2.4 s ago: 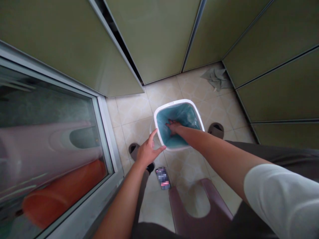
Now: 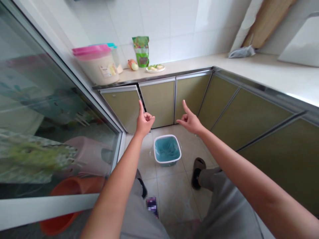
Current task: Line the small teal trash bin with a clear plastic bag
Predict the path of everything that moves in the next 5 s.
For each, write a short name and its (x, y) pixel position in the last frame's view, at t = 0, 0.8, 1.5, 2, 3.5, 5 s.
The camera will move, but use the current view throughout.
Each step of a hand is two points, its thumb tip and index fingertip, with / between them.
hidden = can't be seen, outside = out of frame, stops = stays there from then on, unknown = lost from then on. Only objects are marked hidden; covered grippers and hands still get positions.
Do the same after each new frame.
clear plastic bag: (167, 149) (167, 149) (167, 149) (167, 149) (167, 147) (181, 166)
white hinged rim of the teal bin: (167, 149) (167, 148) (165, 143) (162, 126) stops
left hand: (156, 115)/(140, 100) (157, 168)/(159, 166) (156, 173)/(158, 162) (157, 170)/(158, 160) (151, 149)/(151, 151) (134, 176)/(138, 171)
right hand: (178, 119)/(183, 100) (180, 160)/(176, 159) (178, 148)/(176, 148) (172, 122)/(170, 116) unknown

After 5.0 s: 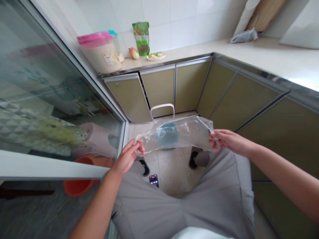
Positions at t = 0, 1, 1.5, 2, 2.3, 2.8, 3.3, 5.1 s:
clear plastic bag: (175, 134) (170, 150) (169, 166) (170, 160) (168, 153) (167, 148) (166, 148) (166, 136)
white hinged rim of the teal bin: (162, 114) (162, 114) (162, 114) (162, 114) (162, 114) (162, 114) (163, 115) (166, 122)
left hand: (139, 144)/(141, 142) (151, 139)/(151, 140) (159, 175)/(156, 172) unknown
right hand: (208, 134)/(211, 139) (191, 138)/(192, 140) (194, 171)/(193, 168) (188, 141)/(189, 142) (187, 134)/(188, 134) (184, 129)/(188, 126) (172, 111)/(172, 107) (218, 68)/(202, 95)

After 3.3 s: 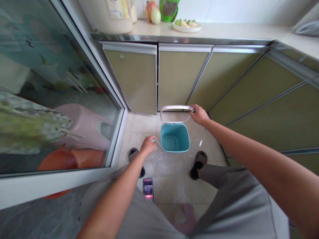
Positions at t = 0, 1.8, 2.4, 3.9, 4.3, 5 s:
clear plastic bag: (173, 159) (208, 180) (208, 180) (174, 161) stops
white hinged rim of the teal bin: (176, 114) (205, 148) (205, 148) (177, 125) (176, 111) (176, 115)

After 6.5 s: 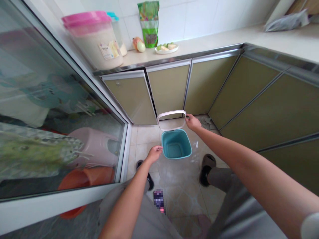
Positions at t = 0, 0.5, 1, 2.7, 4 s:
clear plastic bag: (178, 166) (178, 166) (182, 173) (193, 215) (183, 150)
left hand: (161, 151)/(163, 148) (161, 150)/(162, 148) (159, 164)/(155, 157) (181, 216)/(176, 214) (155, 138)/(155, 131)
right hand: (186, 118)/(186, 115) (191, 137)/(195, 137) (205, 154)/(206, 160) outside (214, 147)/(216, 146)

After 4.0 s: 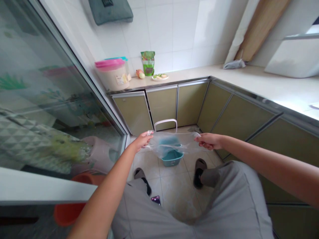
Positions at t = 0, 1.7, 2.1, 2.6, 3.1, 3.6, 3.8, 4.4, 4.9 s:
clear plastic bag: (173, 144) (170, 138) (173, 147) (171, 144) (171, 147) (171, 148) (171, 150) (171, 152) (172, 153)
left hand: (154, 136)/(154, 133) (164, 136)/(164, 136) (164, 138)/(163, 137) (159, 140)/(158, 138) (164, 152)/(166, 150) (160, 155)/(161, 156) (159, 159)/(160, 161) (159, 161)/(160, 161) (157, 149)/(155, 150)

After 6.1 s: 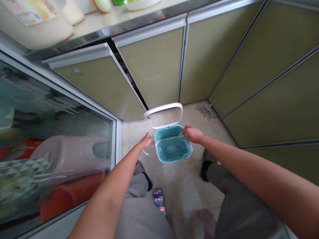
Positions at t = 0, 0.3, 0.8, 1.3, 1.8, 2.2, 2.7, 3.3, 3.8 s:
white hinged rim of the teal bin: (163, 116) (163, 116) (163, 116) (163, 116) (163, 116) (163, 116) (163, 116) (169, 128) (173, 144)
left hand: (152, 141)/(151, 138) (153, 140)/(153, 141) (152, 144)/(151, 146) (162, 142)/(161, 141) (155, 132)/(155, 134) (156, 130)/(155, 131) (153, 131)/(151, 132) (150, 131)/(151, 131) (158, 156)/(155, 142)
right hand: (185, 136)/(183, 135) (184, 132)/(184, 132) (187, 131)/(184, 129) (187, 132)/(185, 130) (183, 127)/(184, 128) (182, 125)/(183, 126) (187, 126)/(187, 124) (186, 122)/(184, 122) (194, 146)/(187, 144)

